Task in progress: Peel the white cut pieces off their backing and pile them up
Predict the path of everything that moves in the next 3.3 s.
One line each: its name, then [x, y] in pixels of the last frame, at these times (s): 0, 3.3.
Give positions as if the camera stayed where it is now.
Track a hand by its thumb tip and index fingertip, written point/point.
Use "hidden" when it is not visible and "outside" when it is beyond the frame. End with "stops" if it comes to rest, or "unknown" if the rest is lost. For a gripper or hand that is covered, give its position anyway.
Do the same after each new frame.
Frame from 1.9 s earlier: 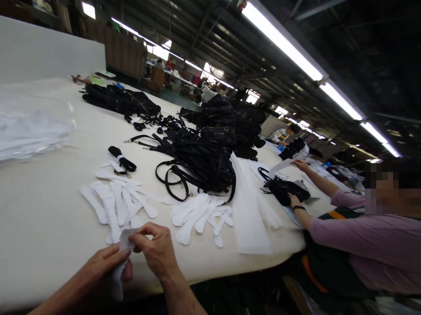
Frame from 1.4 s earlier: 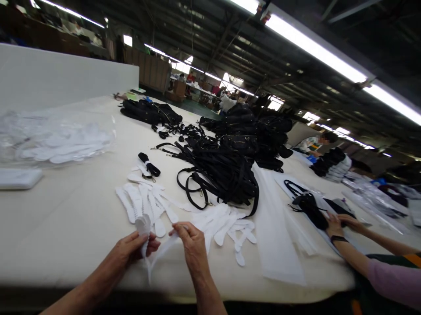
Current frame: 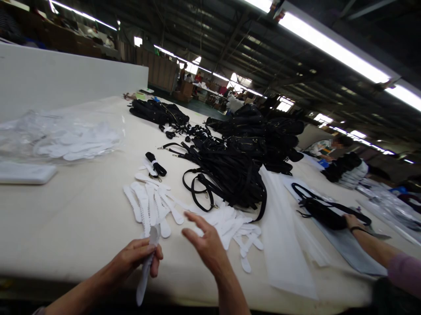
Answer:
pile of loose white pieces: [232, 229] [241, 227]
right hand: [188, 228]/[187, 212] [214, 238]/[210, 236]

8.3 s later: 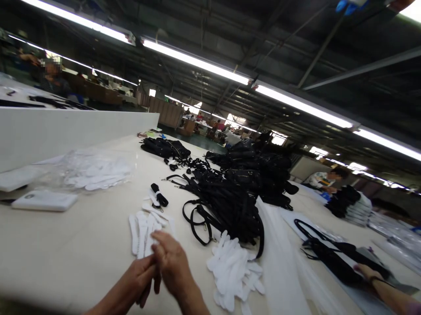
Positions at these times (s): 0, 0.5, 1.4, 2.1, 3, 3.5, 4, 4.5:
stack of white cut pieces: [150, 273] [155, 263] [147, 271] [129, 256] [141, 282] [127, 266] [146, 278] [148, 285]
white cut piece: hidden hidden hidden [193, 267] [202, 259] hidden hidden hidden
white cut piece: hidden hidden hidden hidden hidden [190, 262] [206, 260] [206, 260]
left hand: [163, 260]/[163, 274] [161, 252]/[163, 262] [154, 270]/[153, 283] [136, 240]/[144, 250] [155, 268]/[155, 281] [139, 247]/[143, 259] [153, 267]/[154, 286] [157, 268]/[156, 283]
right hand: [156, 245]/[151, 235] [157, 254]/[157, 233] [155, 259]/[155, 264] [205, 244]/[205, 253] [155, 261]/[154, 267] [202, 242]/[204, 251] [163, 259]/[156, 258] [160, 262]/[162, 268]

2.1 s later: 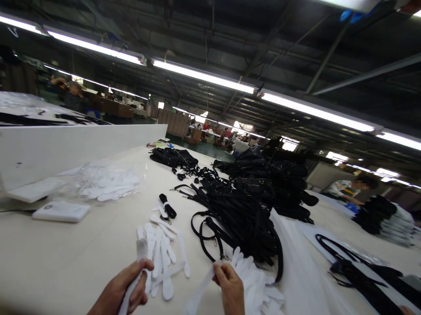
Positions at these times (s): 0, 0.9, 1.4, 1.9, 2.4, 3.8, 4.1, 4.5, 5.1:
stack of white cut pieces: [135, 275] [147, 306] [133, 286] [152, 302] [153, 310] outside outside outside hidden
white cut piece: [202, 290] [212, 281] hidden hidden hidden hidden hidden hidden hidden
white cut piece: hidden hidden [199, 284] [217, 283] [217, 283] hidden hidden hidden hidden
left hand: [142, 257]/[150, 268] [161, 290]/[162, 306] [145, 264]/[149, 279] [160, 289]/[160, 311] [164, 290]/[162, 308] [144, 292]/[145, 291] [156, 307]/outside outside outside
right hand: [215, 263]/[215, 273] [162, 281]/[161, 288] [212, 260]/[214, 270] [170, 281]/[163, 279] [166, 283]/[169, 290] [181, 296]/[180, 298] [156, 309]/[160, 303] [155, 312]/[153, 312] [233, 259]/[233, 251]

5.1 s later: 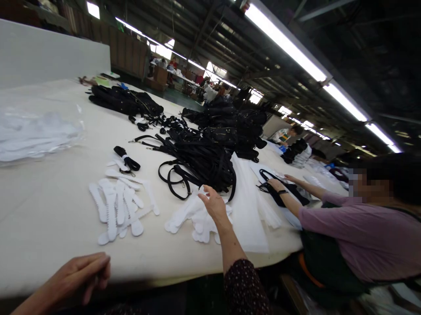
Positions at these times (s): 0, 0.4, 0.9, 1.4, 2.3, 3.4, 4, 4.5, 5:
pile of loose white pieces: [203, 218] [207, 212] [203, 213] [196, 210] [180, 208] stops
thin white strip: [151, 198] [151, 198] [151, 198] [151, 198] [151, 198] [150, 194] [152, 194] [152, 198] [178, 197]
left hand: [111, 257]/[107, 279] [102, 243]/[108, 250] [103, 243]/[109, 251] [104, 243]/[110, 251] [101, 240]/[108, 250] stops
right hand: [201, 194]/[201, 188] [172, 229]/[172, 227] [192, 212]/[192, 217] [194, 213]/[191, 214] [161, 209]/[158, 201] [159, 208]/[154, 206] [166, 207]/[162, 210] [163, 201]/[159, 203] [195, 196]/[188, 200]

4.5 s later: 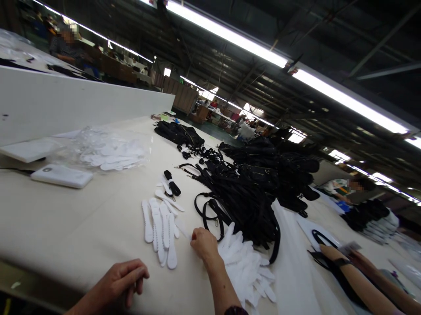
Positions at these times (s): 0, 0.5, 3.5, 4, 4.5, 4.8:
pile of loose white pieces: [245, 266] [245, 266] [242, 275] [244, 268] [249, 272] [239, 264]
thin white strip: [186, 231] [212, 240] hidden hidden hidden hidden
right hand: [197, 240]/[193, 240] [233, 246]/[225, 248] [256, 286]/[267, 283] [211, 267]/[213, 249] [218, 255]/[210, 251] [239, 251]/[231, 241]

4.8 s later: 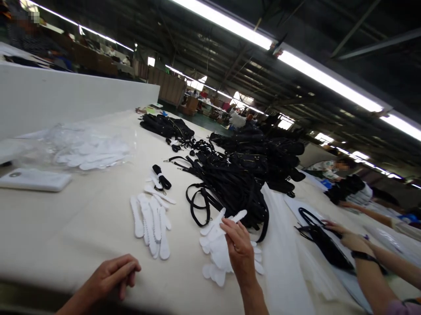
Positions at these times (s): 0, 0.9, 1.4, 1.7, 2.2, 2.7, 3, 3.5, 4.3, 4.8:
stack of white cut pieces: hidden [163, 226] [158, 239] [161, 252] [165, 262] [168, 272] [164, 247] [162, 255] [159, 271] [148, 279]
left hand: [136, 260]/[138, 272] [141, 241]/[145, 237] [161, 243]/[166, 244] [173, 266]/[170, 278] [164, 259]/[166, 271] [168, 264]/[173, 266] [164, 251]/[168, 248] [165, 263]/[157, 277] [162, 272]/[164, 278] [160, 267]/[160, 268]
right hand: [228, 234]/[220, 226] [166, 245]/[169, 231] [175, 244]/[174, 233] [166, 241]/[159, 231] [141, 267]/[140, 245] [172, 229]/[159, 221] [199, 228]/[185, 213] [136, 272]/[142, 240] [171, 261]/[162, 260] [166, 255]/[166, 265]

